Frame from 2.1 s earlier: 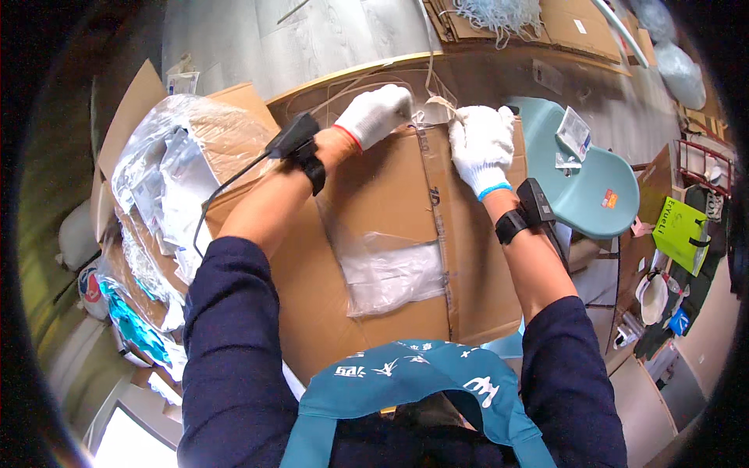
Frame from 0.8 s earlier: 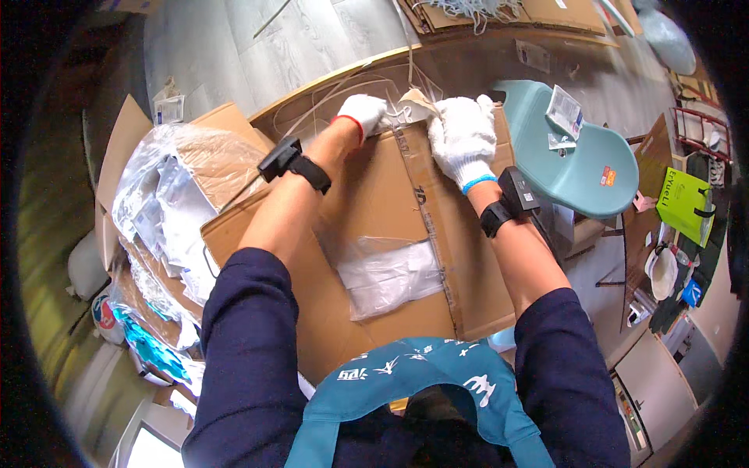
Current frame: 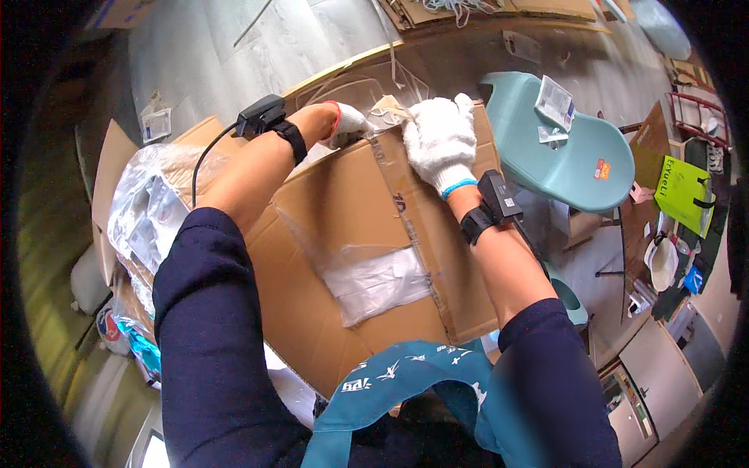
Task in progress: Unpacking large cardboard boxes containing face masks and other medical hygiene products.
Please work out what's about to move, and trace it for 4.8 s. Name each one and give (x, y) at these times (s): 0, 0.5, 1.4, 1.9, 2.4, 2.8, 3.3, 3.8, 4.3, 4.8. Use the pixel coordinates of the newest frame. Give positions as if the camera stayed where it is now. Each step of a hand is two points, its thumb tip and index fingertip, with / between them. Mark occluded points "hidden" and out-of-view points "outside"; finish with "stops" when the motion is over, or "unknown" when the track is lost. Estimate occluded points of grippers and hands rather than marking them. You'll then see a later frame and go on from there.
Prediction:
large cardboard box: (386, 240) (384, 242) (388, 231) (412, 255) (412, 255) (412, 255) (412, 255) (412, 255) (412, 255) (414, 262)
brown packing tape: (394, 187) (399, 189) (423, 251) (484, 364) (511, 343) (533, 327) (522, 353) (444, 438) (453, 353) (443, 297)
left hand: (380, 132)/(359, 138) (375, 122)/(363, 123) (467, 270)/(463, 275) (481, 366)/(476, 349) outside (132, 189)/(141, 181) (256, 374)/(251, 355) (432, 440)/(434, 435) (454, 362)/(441, 351) (431, 308)/(422, 311)
right hand: (409, 123)/(416, 116) (412, 123)/(417, 114) (420, 107)/(424, 96) (429, 306)/(422, 300) (497, 351)/(501, 345) (535, 335)/(518, 325) (540, 364)/(535, 337) (458, 439)/(433, 426) (498, 351)/(480, 337) (484, 306)/(495, 296)

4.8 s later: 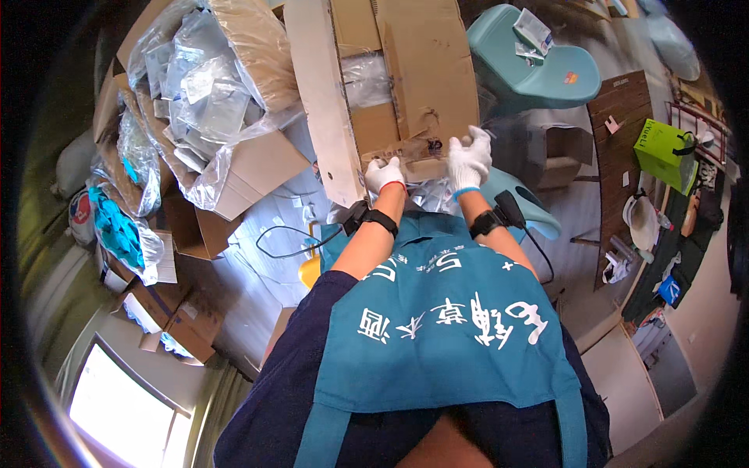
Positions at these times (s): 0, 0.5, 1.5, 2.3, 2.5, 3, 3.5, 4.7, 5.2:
large cardboard box: (386, 88) (382, 91) (348, 94) (374, 82) (363, 85) (380, 75) (416, 75) (345, 70) (344, 73)
brown packing tape: (410, 149) (384, 139) hidden hidden hidden hidden hidden hidden hidden
left hand: (397, 158)/(387, 163) (392, 155)/(383, 154) (304, 167)/(271, 138) (232, 132)/(214, 139) (224, 139)/(214, 147) (244, 132)/(238, 132) (336, 105)/(334, 106) (312, 178)/(312, 179) (306, 186)/(312, 188)
right hand: (450, 143)/(462, 137) (411, 159)/(420, 151) (410, 132)/(430, 93) (478, 98)/(505, 87) (463, 91)/(473, 85) (506, 91)/(510, 90) (520, 95)/(519, 97) (468, 79)/(468, 87) (450, 63)/(457, 70)

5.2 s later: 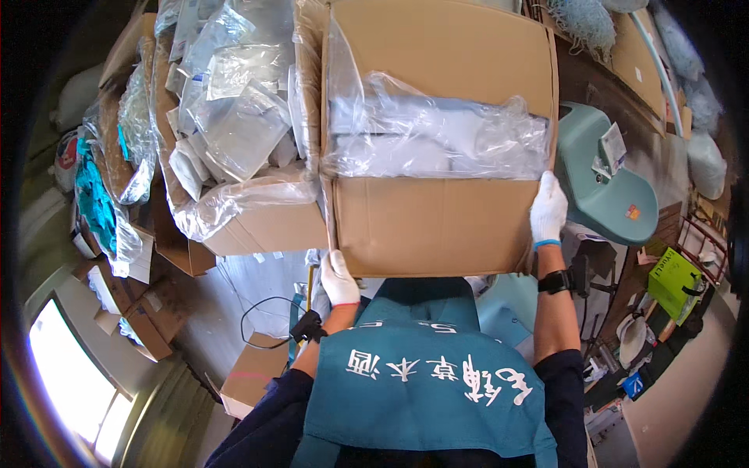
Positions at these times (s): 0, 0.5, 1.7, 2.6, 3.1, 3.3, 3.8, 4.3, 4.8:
large cardboard box: (439, 140) (457, 153) (447, 193) (448, 184) (462, 157) (465, 154) (452, 144) (454, 139) (440, 102)
clear plastic liner bag: (435, 138) (435, 138) (461, 197) (464, 191) (472, 189) (472, 190) (454, 187) (446, 183) (438, 131)
left hand: (337, 252)/(340, 252) (318, 256)/(320, 268) (378, 267)/(380, 265) (333, 319)/(336, 310) (300, 287)/(303, 280) (319, 241)/(321, 230) (404, 134)/(411, 106) (379, 229)/(387, 208) (369, 213)/(376, 200)
right hand: (550, 174)/(546, 177) (478, 177)/(472, 174) (445, 292)/(453, 290) (471, 274)/(483, 260) (488, 263)/(500, 259) (487, 265)/(495, 258) (455, 349)/(460, 355) (462, 96)/(451, 95) outside

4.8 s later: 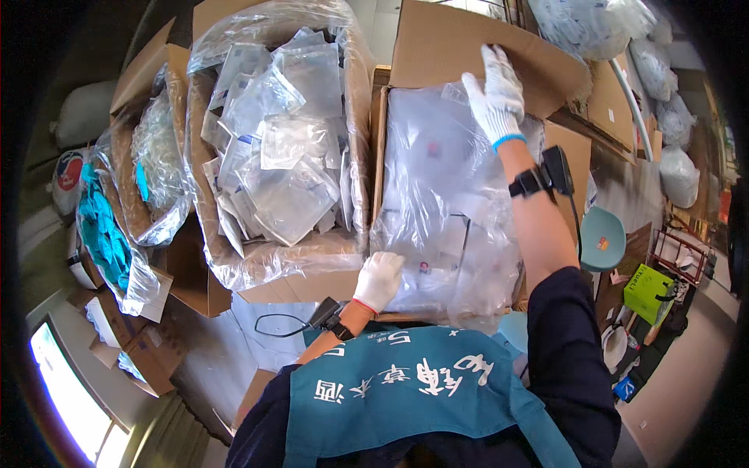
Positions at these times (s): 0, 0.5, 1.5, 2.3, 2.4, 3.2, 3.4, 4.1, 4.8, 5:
clear plastic liner bag: (451, 205) (444, 198) (449, 171) (477, 188) (475, 197) (468, 258) (387, 198) stops
white ZD mask box: (421, 263) (421, 263) (421, 263) (421, 263) (421, 263) (421, 263) (421, 263) (421, 210) (427, 213) (432, 216)
left hand: (397, 269)/(403, 259) (402, 275)/(401, 269) (404, 227)/(405, 216) (307, 177)/(301, 161) (403, 188)/(395, 155) (310, 307)/(308, 298) (399, 282)/(401, 262) (425, 264)/(425, 265) (412, 253)/(414, 252) (420, 268)/(422, 261)
right hand: (467, 75)/(490, 46) (437, 92)/(452, 93) (455, 66)/(469, 46) (628, 189)/(632, 186) (571, 181)/(576, 175) (556, 291)/(559, 281) (480, 251)/(474, 241) (432, 170)/(441, 158) (445, 162)/(456, 155) (455, 161)/(464, 156)

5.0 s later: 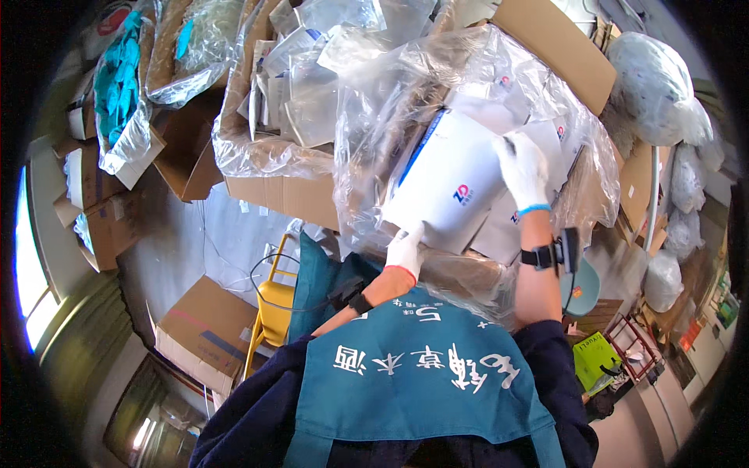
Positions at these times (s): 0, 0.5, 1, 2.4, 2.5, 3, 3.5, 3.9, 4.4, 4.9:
white ZD mask box: (451, 184) (464, 277) (216, 285) hidden hidden hidden hidden hidden hidden hidden
white ZD mask box: (501, 232) (501, 232) (501, 232) (506, 212) (501, 211) (523, 224) (478, 263) (221, 276) (211, 190) (209, 186)
left hand: (418, 226)/(421, 222) (406, 320)/(412, 311) (191, 284)/(191, 280) (463, 211)/(462, 192) (464, 206)/(457, 184) (475, 224)/(464, 202) (397, 250)/(409, 236) (229, 303)/(250, 294) (221, 207)/(246, 196) (229, 179)/(236, 179)
right hand: (499, 143)/(506, 144) (586, 228)/(583, 235) (273, 273)/(287, 275) (518, 233)/(514, 236) (504, 232)/(503, 233) (533, 253)/(530, 256) (527, 336)/(516, 327) (250, 285)/(258, 260) (220, 224)/(218, 210) (410, 227)/(411, 219)

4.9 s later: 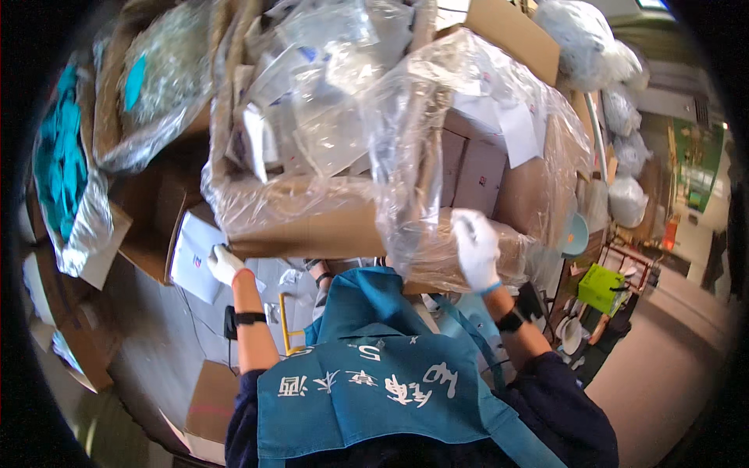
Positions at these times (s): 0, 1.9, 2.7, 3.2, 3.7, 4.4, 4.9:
white ZD mask box: (199, 257) (258, 250) hidden hidden hidden hidden hidden
white ZD mask box: hidden (499, 200) (189, 291) (188, 262) (186, 273) stops
white ZD mask box: (498, 114) (498, 114) (498, 114) (498, 114) (498, 114) (489, 122) (480, 176)
white paper slip: (520, 132) (520, 132) (520, 132) (520, 132) (520, 132) (531, 168) (538, 195)
left hand: (215, 244)/(221, 243) (447, 241)/(456, 230) (177, 334)/(181, 319) (223, 275)/(198, 258) (402, 202)/(410, 187) (499, 142)/(480, 121) (450, 155)/(445, 158)
right hand: (457, 226)/(453, 219) (559, 261)/(560, 258) (243, 336)/(246, 320) (308, 299)/(298, 287) (502, 127)/(498, 123) (522, 127)/(522, 135) (522, 192)/(516, 186)

